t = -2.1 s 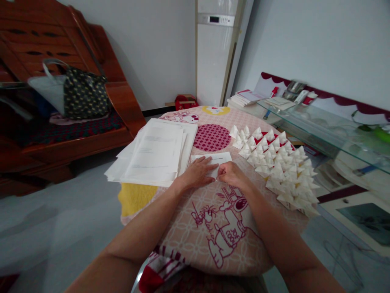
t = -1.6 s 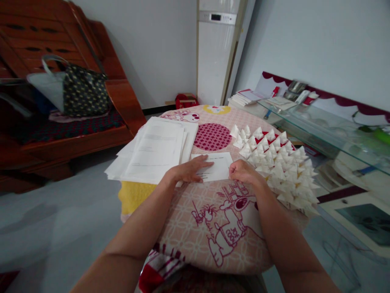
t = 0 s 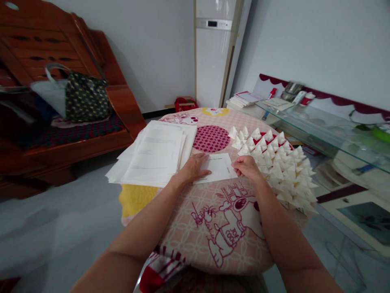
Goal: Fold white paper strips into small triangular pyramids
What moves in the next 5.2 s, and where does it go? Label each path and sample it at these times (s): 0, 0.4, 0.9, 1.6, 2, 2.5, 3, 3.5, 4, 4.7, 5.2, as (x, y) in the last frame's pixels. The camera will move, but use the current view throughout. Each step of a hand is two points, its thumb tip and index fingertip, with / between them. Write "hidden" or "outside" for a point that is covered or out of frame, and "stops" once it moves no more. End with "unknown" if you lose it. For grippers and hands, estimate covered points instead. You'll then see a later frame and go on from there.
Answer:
white printed paper piece: (214, 168) (214, 168) (214, 168) (214, 156) (216, 170) (213, 180) (214, 178) (214, 178) (214, 178) (210, 175) (211, 173)
left hand: (209, 173)/(210, 157) (205, 166)/(205, 155) (203, 165)/(206, 154) (199, 152)/(196, 156) (199, 149)/(205, 159) (207, 160)/(209, 165) (210, 162)/(207, 148) (213, 163)/(208, 151) (211, 157)/(208, 165) (210, 159)/(211, 163) (207, 155)/(204, 159)
right hand: (233, 165)/(234, 168) (232, 165)/(232, 167) (232, 165)/(232, 167) (235, 151)/(230, 153) (234, 158)/(230, 159) (228, 165)/(225, 164) (228, 165)/(226, 165) (228, 164)/(227, 164) (228, 163)/(227, 163) (244, 150)/(229, 155) (237, 158)/(239, 160)

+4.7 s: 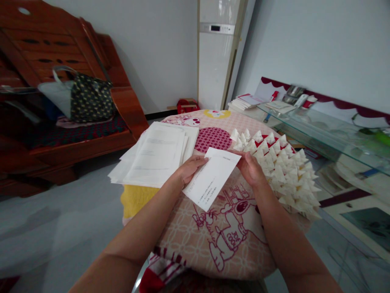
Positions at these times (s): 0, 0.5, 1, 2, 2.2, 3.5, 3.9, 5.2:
white printed paper piece: (211, 177) (212, 174) (226, 211) (221, 211) (220, 210) (228, 200) (212, 184) (224, 179)
left hand: (212, 161)/(213, 164) (208, 157)/(205, 160) (212, 163)/(217, 167) (222, 174)/(216, 176) (222, 174)/(215, 176) (206, 170)/(204, 171) (191, 157)/(195, 152) unknown
right hand: (245, 152)/(231, 157) (239, 160)/(241, 162) (230, 172)/(232, 174) (220, 176)/(224, 179) (220, 176)/(223, 179) (234, 171)/(235, 170) (235, 167)/(237, 166) (240, 162)/(239, 166)

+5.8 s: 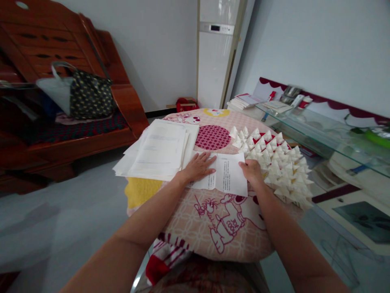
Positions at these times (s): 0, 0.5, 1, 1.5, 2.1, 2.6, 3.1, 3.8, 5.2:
right hand: (240, 163)/(240, 169) (241, 164)/(241, 170) (242, 170)/(244, 177) (242, 174)/(245, 180) (242, 176)/(242, 179) (243, 176)/(244, 180) (244, 176)/(244, 181) (240, 184)/(238, 179) (244, 184)/(243, 180)

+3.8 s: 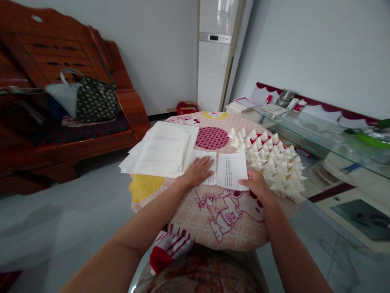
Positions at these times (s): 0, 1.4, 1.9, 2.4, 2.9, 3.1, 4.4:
white printed paper piece: (232, 171) (234, 171) (234, 171) (234, 171) (232, 169) (233, 176) (218, 170)
white printed paper half-sheet: (204, 167) (203, 167) (202, 153) (193, 147) (204, 151) stops
left hand: (212, 172)/(213, 162) (203, 185)/(215, 172) (199, 165)/(210, 153) (193, 153)/(200, 147) (199, 149)/(206, 143) (202, 161)/(210, 151) (212, 183)/(218, 180)
right hand: (238, 181)/(236, 177) (241, 181)/(240, 177) (241, 181)/(240, 177) (240, 181)/(239, 177) (240, 176)/(237, 171) (241, 179)/(236, 174) (234, 181)/(234, 185)

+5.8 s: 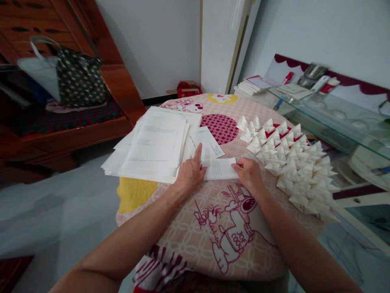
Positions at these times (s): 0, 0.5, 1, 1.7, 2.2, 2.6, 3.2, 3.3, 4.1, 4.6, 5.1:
left hand: (204, 167)/(199, 144) (204, 168)/(201, 145) (204, 168)/(208, 158) (216, 176)/(224, 171) (215, 178)/(223, 169) (215, 178)/(223, 171) (217, 177)/(224, 168) (218, 178)/(223, 168) (204, 184)/(220, 173) (212, 180)/(221, 171) (224, 182)/(221, 185)
right hand: (234, 165)/(234, 169) (233, 163)/(235, 169) (233, 164)/(235, 170) (236, 164)/(238, 167) (228, 173)/(225, 176) (224, 179)/(222, 180) (241, 173)/(241, 175) (233, 173)/(233, 175) (225, 179)/(225, 178) (223, 179)/(222, 182) (234, 179)/(230, 182)

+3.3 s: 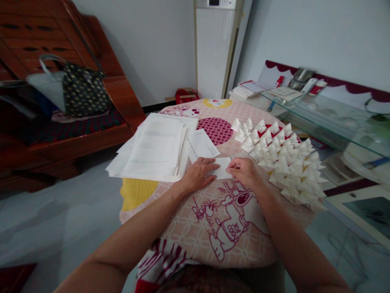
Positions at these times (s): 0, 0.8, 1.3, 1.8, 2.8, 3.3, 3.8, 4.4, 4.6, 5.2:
left hand: (214, 176)/(219, 167) (201, 182)/(216, 172) (208, 178)/(217, 169) (219, 179)/(217, 182) (213, 171)/(213, 167) (212, 171)/(212, 160) (212, 170)/(211, 160) (212, 170)/(212, 160) (212, 170)/(213, 161) (218, 174)/(227, 171)
right hand: (228, 171)/(228, 172) (221, 177)/(221, 176) (219, 177)/(218, 180) (229, 176)/(226, 180) (229, 174)/(228, 164) (230, 173)/(232, 168) (231, 172)/(229, 171) stops

